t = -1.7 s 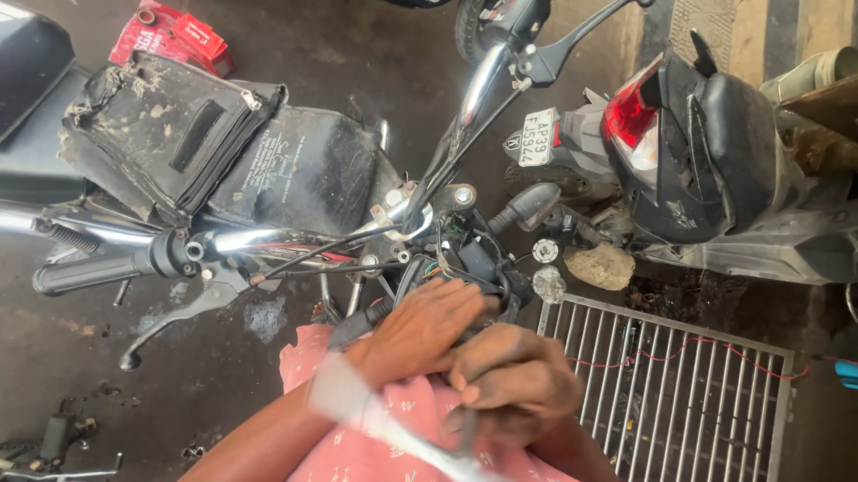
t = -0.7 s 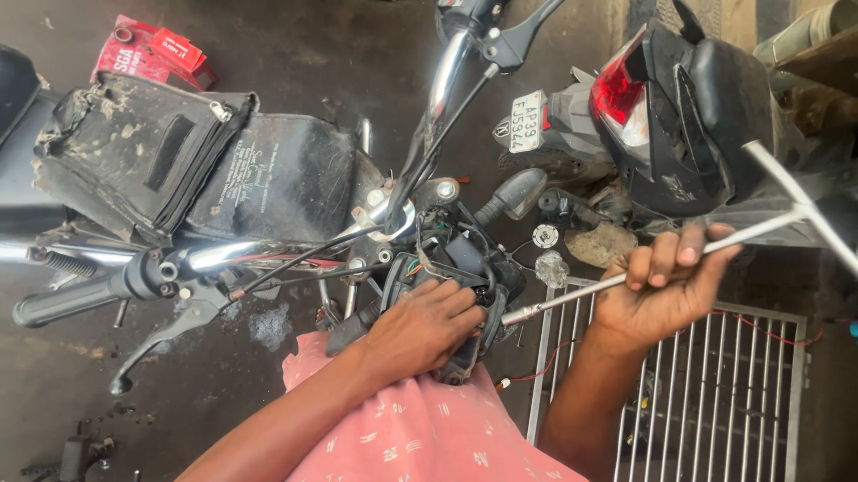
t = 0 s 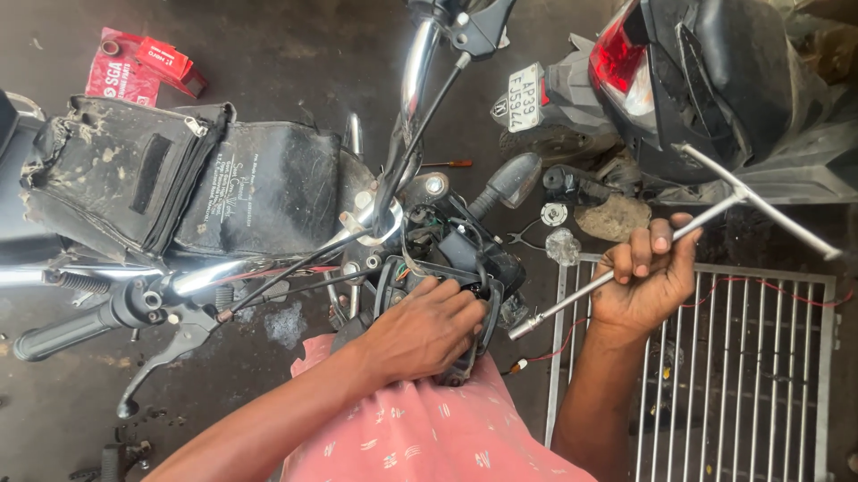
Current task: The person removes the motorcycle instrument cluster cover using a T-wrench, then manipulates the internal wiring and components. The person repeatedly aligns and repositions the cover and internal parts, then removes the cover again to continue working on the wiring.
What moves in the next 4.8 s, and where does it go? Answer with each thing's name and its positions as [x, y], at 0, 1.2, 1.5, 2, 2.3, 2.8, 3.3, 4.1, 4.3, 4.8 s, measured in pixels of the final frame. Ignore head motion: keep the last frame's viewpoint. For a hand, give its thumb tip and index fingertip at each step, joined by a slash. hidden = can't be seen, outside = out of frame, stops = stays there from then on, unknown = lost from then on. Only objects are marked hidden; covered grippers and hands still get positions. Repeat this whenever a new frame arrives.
steel T-handle socket wrench: [650, 250] [633, 266] [637, 265] [641, 268] [641, 266] [675, 222] [220, 159] [229, 168] stops
dark metal cluster cover bracket: [456, 361] [469, 350] [466, 351] [457, 329] [457, 329] [432, 324] [403, 323] [420, 321] [405, 329] [392, 329]
black instrument cluster housing: [436, 311] [437, 309] [434, 308] [438, 308] [438, 308] [429, 309] [423, 296] [432, 301] [420, 309] [432, 321]
handful of small nuts and washers: hidden hidden hidden [452, 320] [385, 300] hidden hidden hidden hidden hidden
left hand: [467, 340]/[473, 319] [463, 341]/[468, 306] [445, 338]/[466, 308] [462, 332]/[464, 319] [371, 283]/[392, 300] [404, 326]/[410, 307] [372, 300]/[368, 299] [394, 339]/[394, 353] [391, 347]/[399, 352] [430, 287]/[432, 285]
right hand: [701, 236]/[680, 221] [676, 247]/[662, 234] [683, 245]/[668, 234] [689, 244]/[673, 233] [687, 242]/[670, 235] [729, 181]/[687, 177] [180, 165]/[144, 146] [407, 286]/[384, 248] [426, 315]/[410, 276] [452, 328]/[447, 322]

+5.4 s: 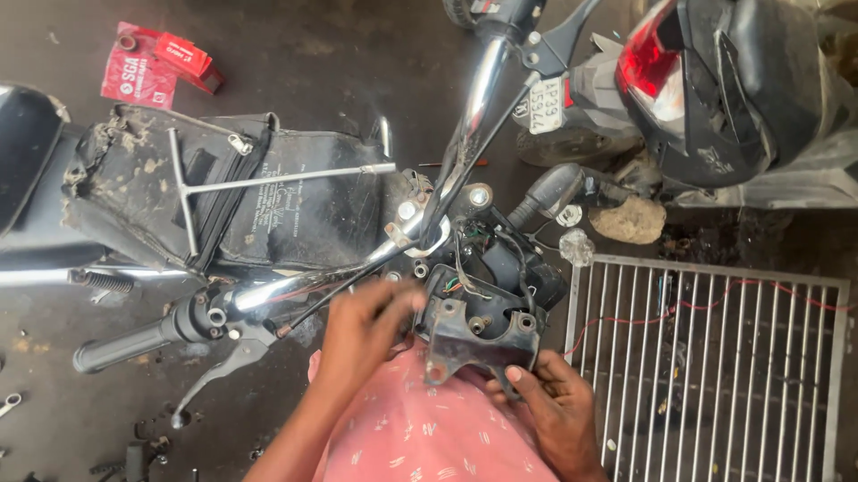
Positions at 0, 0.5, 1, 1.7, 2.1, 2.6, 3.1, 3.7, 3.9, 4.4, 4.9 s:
dark metal cluster cover bracket: [480, 348] [492, 323] [485, 305] [488, 295] [498, 292] [510, 291] [509, 295] [497, 287] stops
left hand: [419, 299]/[422, 294] [489, 256]/[464, 244] [454, 297]/[443, 249] [445, 293]/[446, 273] [452, 282]/[449, 270] [456, 279]/[456, 280] [464, 292]/[454, 275] [441, 301]/[434, 258] [442, 299]/[428, 268] [424, 339]/[449, 316] [440, 339]/[453, 320]
right hand: [514, 371]/[508, 369] [513, 362]/[515, 351] [505, 353]/[516, 356] [492, 252]/[469, 230] [534, 297]/[517, 286] [594, 304]/[522, 288] [528, 339]/[511, 284] [513, 333]/[509, 270] [510, 325]/[509, 273] stops

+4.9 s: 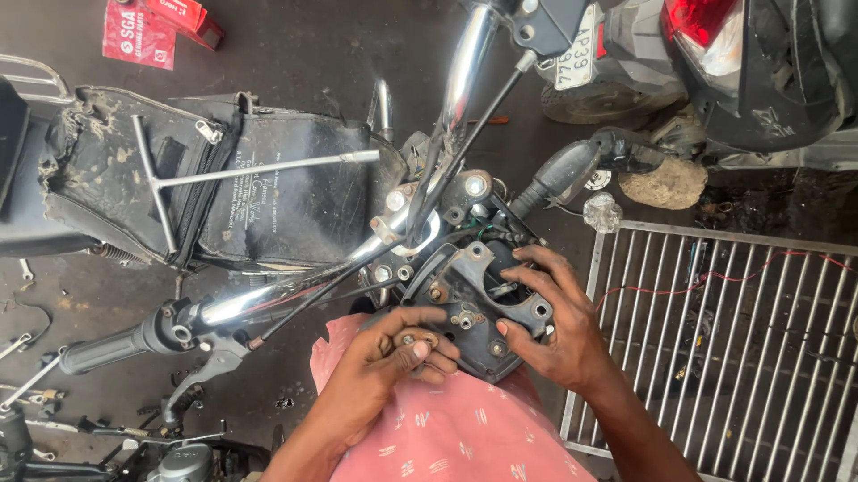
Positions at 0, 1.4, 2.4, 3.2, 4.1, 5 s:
handful of small nuts and washers: [409, 344] [401, 330] hidden hidden [397, 317] [402, 306]
left hand: [426, 344]/[443, 321] [400, 309]/[429, 295] [412, 305]/[402, 338] [421, 307]/[398, 338] [389, 306]/[407, 308] [394, 296]/[414, 294]

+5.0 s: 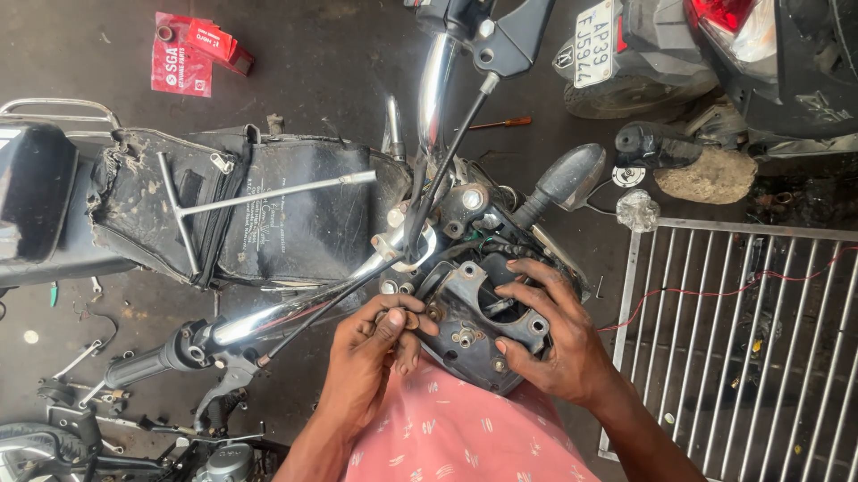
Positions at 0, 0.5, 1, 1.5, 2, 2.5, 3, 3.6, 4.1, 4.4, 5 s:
dark metal cluster cover bracket: [484, 319] [484, 317] [460, 317] [460, 317] [459, 323] [459, 321] [465, 324] [463, 319] [452, 314] [454, 318] [471, 318]
left hand: [397, 312]/[418, 308] [417, 303]/[418, 304] [414, 311]/[429, 316] [414, 295]/[444, 302] [402, 303]/[415, 330] [403, 295]/[431, 313] [440, 313]/[436, 300] [439, 310]/[436, 303] [434, 307]/[428, 302] [440, 304]/[428, 299] [443, 305]/[433, 299]
right hand: [504, 344]/[504, 290] [500, 339]/[511, 265] [465, 348]/[450, 313] [442, 331]/[420, 312] [469, 292]/[448, 275] [468, 293]/[445, 279] [462, 300]/[446, 284] [464, 297]/[452, 283] [451, 308]/[430, 295] [457, 320]/[434, 283] [483, 314]/[447, 302]

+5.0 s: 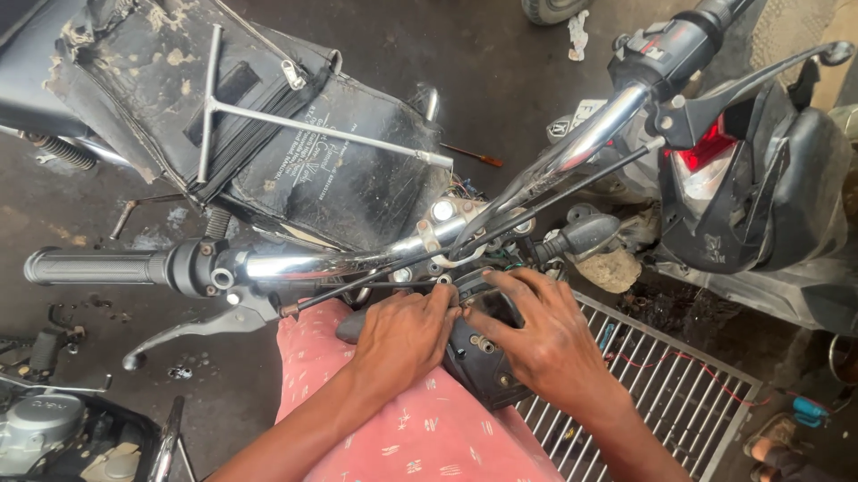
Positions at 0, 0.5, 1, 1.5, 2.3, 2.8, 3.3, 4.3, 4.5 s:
handful of small nuts and washers: hidden hidden hidden hidden [416, 325] [411, 333] [406, 340] hidden hidden
left hand: [454, 310]/[446, 302] [452, 311]/[442, 300] [453, 310]/[441, 303] [465, 319]/[468, 306] [410, 314]/[444, 292] [446, 321]/[459, 306] [423, 289]/[448, 306] [464, 321]/[462, 314] [457, 319]/[455, 302]
right hand: [497, 331]/[473, 310] [495, 337]/[481, 311] [490, 335]/[483, 315] [493, 337]/[481, 315] [503, 344]/[478, 316] [505, 348]/[477, 314] [504, 350]/[477, 316] [498, 349]/[479, 320] [498, 345]/[479, 314]

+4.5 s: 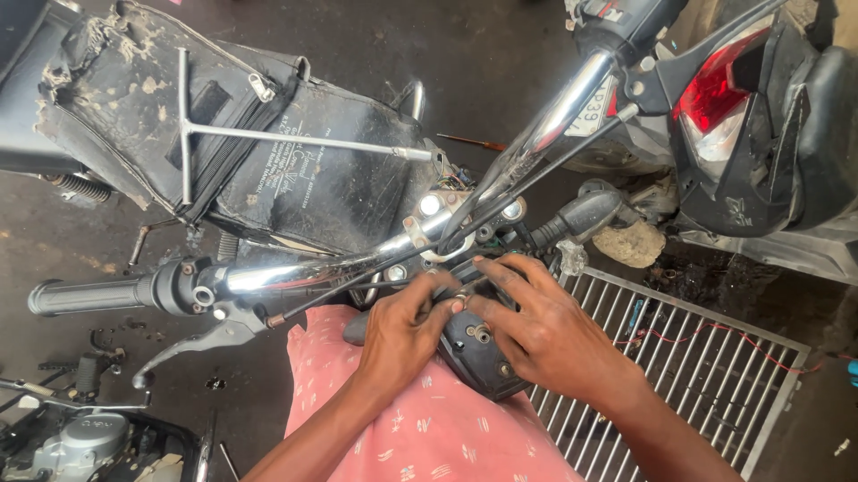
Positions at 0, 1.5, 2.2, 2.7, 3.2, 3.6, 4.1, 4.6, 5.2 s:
dark metal cluster cover bracket: [488, 328] hidden [484, 339] [485, 333] [487, 336] [491, 346] [490, 341] [486, 342] [502, 329]
left hand: [453, 306]/[450, 289] [385, 274]/[455, 260] [457, 307]/[452, 289] [461, 306]/[448, 276] [461, 305]/[448, 272] [454, 307]/[447, 273] [454, 308]/[445, 275] [452, 312]/[451, 282] [454, 318]/[448, 302]
right hand: [494, 328]/[471, 298] [447, 327]/[440, 310] [474, 319]/[472, 309] [480, 312]/[460, 298] [478, 312]/[463, 296] [468, 306]/[474, 294] [462, 315]/[475, 301] [469, 323]/[465, 302] [596, 283]/[596, 259]

